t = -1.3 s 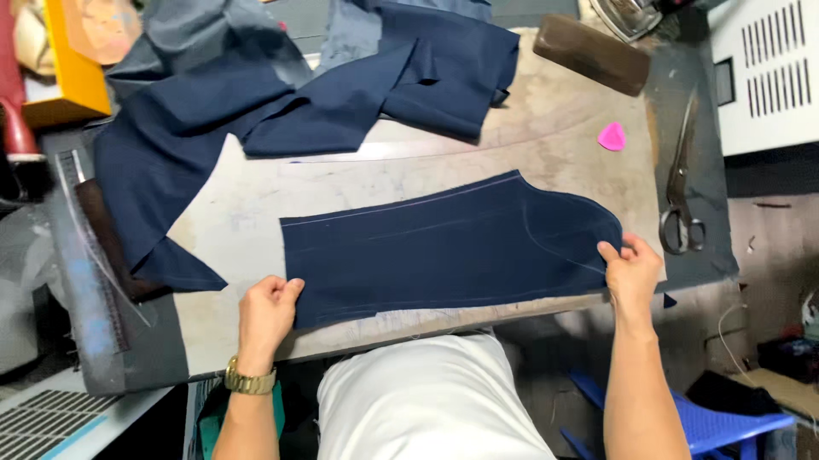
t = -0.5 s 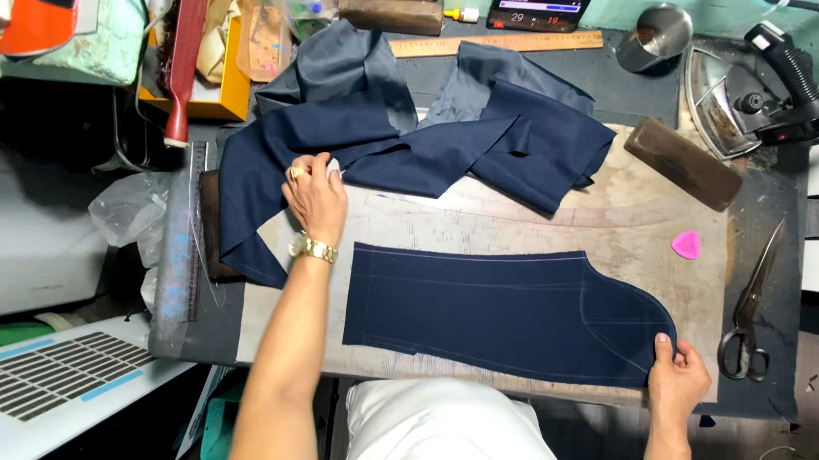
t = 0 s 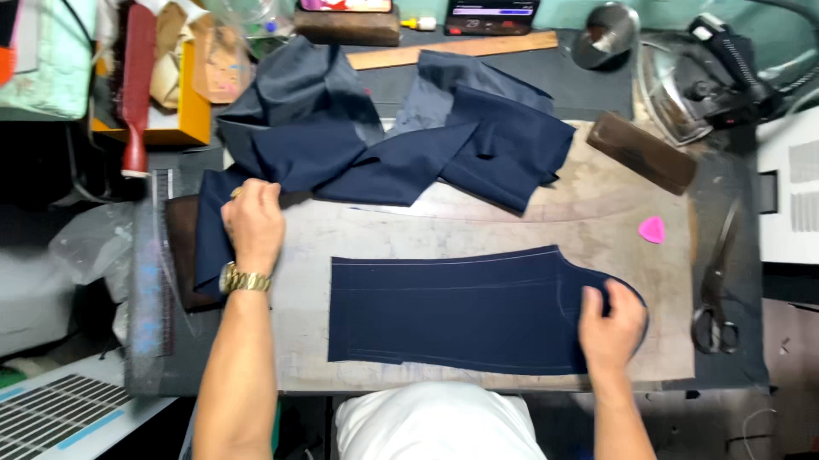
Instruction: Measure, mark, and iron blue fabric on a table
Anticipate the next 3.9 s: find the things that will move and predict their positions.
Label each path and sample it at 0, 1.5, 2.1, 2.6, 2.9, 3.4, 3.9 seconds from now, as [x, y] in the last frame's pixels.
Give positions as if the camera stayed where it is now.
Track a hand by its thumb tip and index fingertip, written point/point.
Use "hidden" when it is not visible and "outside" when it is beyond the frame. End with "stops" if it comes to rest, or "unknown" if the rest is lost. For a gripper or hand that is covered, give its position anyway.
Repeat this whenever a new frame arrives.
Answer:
wide navy sleeve piece with rounded end: [486, 312] [417, 142] stops
narrow navy sleeve piece with pointed end: [243, 204] [266, 242] [202, 266] [292, 301] [382, 303] [473, 298] [478, 300]
left hand: [274, 185]/[275, 194] [326, 224]/[309, 223] [107, 243]/[127, 244] [166, 301]/[194, 243] [320, 306]/[267, 289] [402, 303]/[409, 288] [363, 300]/[340, 278]
right hand: [594, 291]/[612, 285] [514, 151]/[518, 147] [390, 211]/[394, 197] [406, 243]/[370, 240] [466, 304]/[448, 288] [566, 299]/[568, 287] [610, 337]/[614, 320]

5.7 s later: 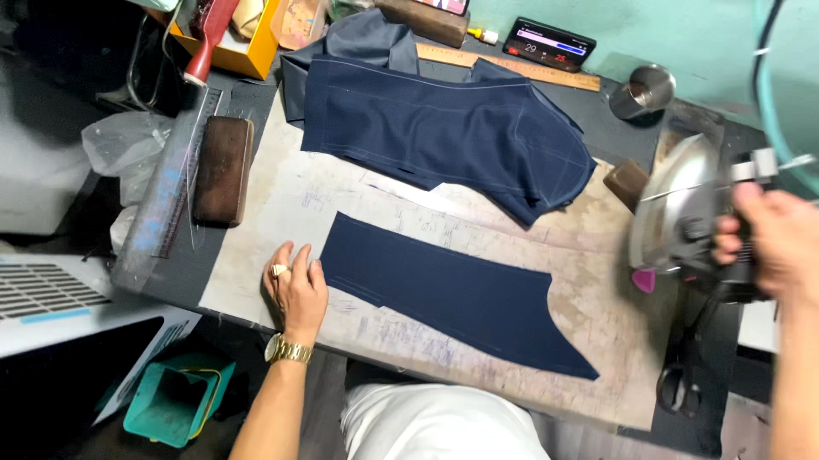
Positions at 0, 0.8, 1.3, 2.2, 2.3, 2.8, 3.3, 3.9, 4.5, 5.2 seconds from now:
steam iron with black handle and teal hose: [701, 224] [365, 239] [458, 295] [339, 279] [349, 277] [429, 291] [348, 256] [366, 267] [387, 296] [382, 276]
dark brown wooden block: [224, 170] [246, 181] [240, 226] stops
left hand: [313, 261]/[308, 247] [255, 212]/[231, 187] [240, 254]/[223, 238] [227, 254]/[218, 237] stops
right hand: [725, 188]/[740, 204] [319, 220]/[354, 226] [426, 284]/[459, 293] [297, 293]/[326, 280] [310, 290]/[342, 276] [398, 297]/[426, 293] [302, 253]/[334, 246] [324, 269]/[355, 262] [354, 319]/[380, 302] [350, 279]/[381, 274]

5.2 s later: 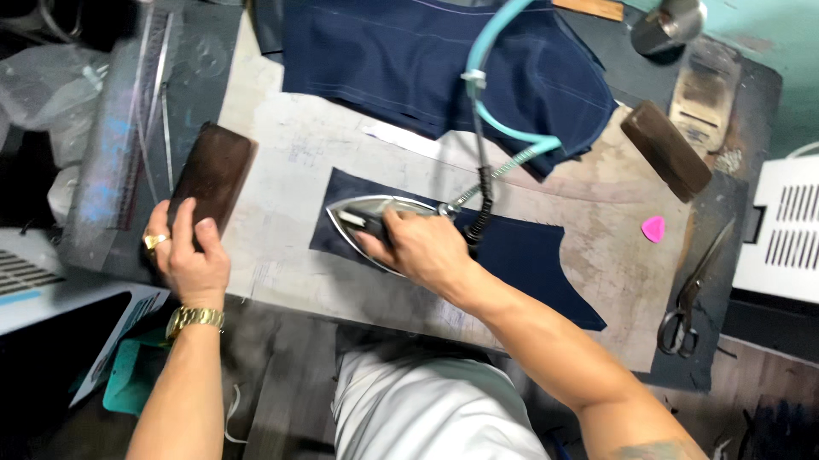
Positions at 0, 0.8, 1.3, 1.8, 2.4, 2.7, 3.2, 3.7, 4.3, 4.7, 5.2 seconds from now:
steam iron with black handle and teal hose: [390, 234] [510, 246] [415, 237] [480, 288] [491, 246] [566, 247] [496, 233] [504, 276] [622, 330] [532, 284] [586, 264]
left hand: [202, 219]/[192, 200] [206, 216]/[196, 199] [204, 218]/[195, 201] [205, 217]/[196, 199] [202, 216]/[194, 198] [205, 216]/[196, 198] [205, 217]/[196, 198] [207, 215]/[200, 197] [221, 215]/[211, 200] stops
right hand: [364, 239]/[397, 232] [498, 241]/[530, 241] [389, 250]/[421, 234] [458, 309]/[491, 298] [473, 238]/[503, 237] [556, 238]/[586, 242] [473, 237]/[501, 233] [481, 277]/[509, 281] [616, 332]/[620, 324] [505, 292]/[543, 295] [585, 240]/[602, 260]

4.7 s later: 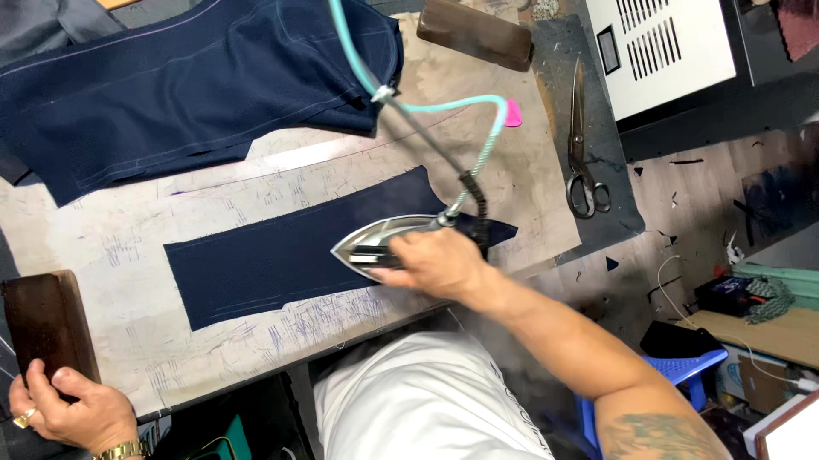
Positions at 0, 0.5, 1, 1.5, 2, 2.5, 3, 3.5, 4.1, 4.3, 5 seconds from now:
steam iron with black handle and teal hose: [397, 250] [439, 200] [384, 206] [349, 256] [514, 234] [390, 266] [386, 263] [500, 235] [309, 275] [250, 292] [316, 285]
left hand: [56, 373]/[42, 362] [55, 372]/[42, 362] [54, 374]/[37, 363] [53, 374]/[37, 362] [58, 377]/[41, 362] [55, 378]/[38, 365] [52, 381]/[33, 368] [49, 382]/[32, 370] [50, 383]/[31, 372] [47, 385]/[27, 374] [43, 388]/[19, 379]
right hand: [376, 273]/[413, 254] [420, 181]/[454, 186] [362, 207]/[389, 194] [322, 284]/[360, 262] [505, 240]/[532, 232] [375, 307]/[397, 273] [365, 280]/[400, 263] [494, 236]/[515, 223] [287, 301]/[325, 275] [228, 325]/[266, 293] [316, 314]/[336, 283]

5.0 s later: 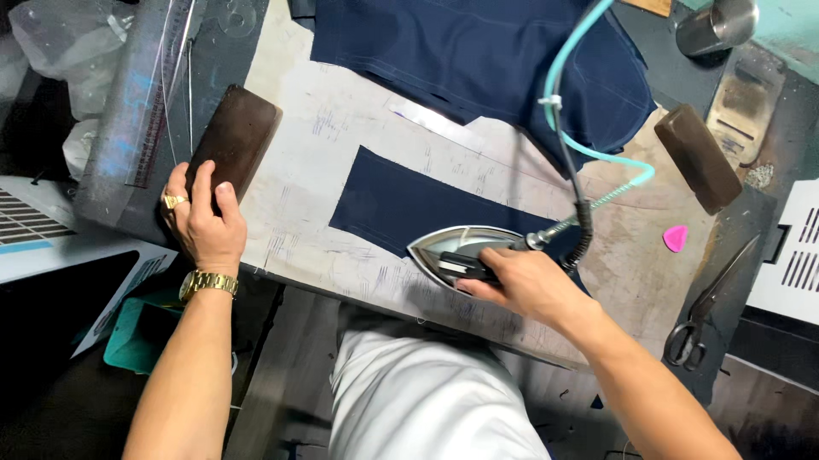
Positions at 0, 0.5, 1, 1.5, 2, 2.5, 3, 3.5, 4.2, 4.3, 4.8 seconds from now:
steam iron with black handle and teal hose: [473, 261] [426, 239] [381, 180] [458, 212] [382, 178] [466, 236] [376, 178] [370, 231] [545, 247] [530, 240] [381, 175]
right hand: [462, 284]/[486, 270] [412, 255]/[442, 247] [358, 169]/[395, 166] [445, 206]/[481, 213] [360, 168]/[398, 170] [457, 238]/[489, 243] [353, 165]/[392, 171] [355, 253]/[381, 232] [539, 243]/[574, 253] [522, 235]/[555, 245] [346, 171]/[385, 168]

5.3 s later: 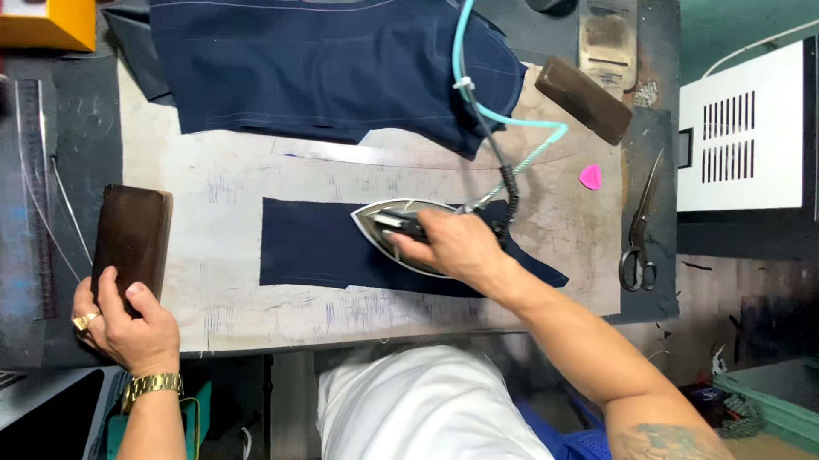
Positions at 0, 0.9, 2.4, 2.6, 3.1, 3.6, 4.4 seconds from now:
steam iron with black handle and teal hose: [413, 235] [395, 253] [524, 235] [500, 245] [336, 274] [407, 278] [347, 274]
right hand: [395, 240]/[427, 230] [371, 278]/[405, 257] [522, 210]/[546, 230] [492, 239]/[519, 243] [304, 302]/[346, 281] [396, 301]/[430, 284] [332, 300]/[370, 278]

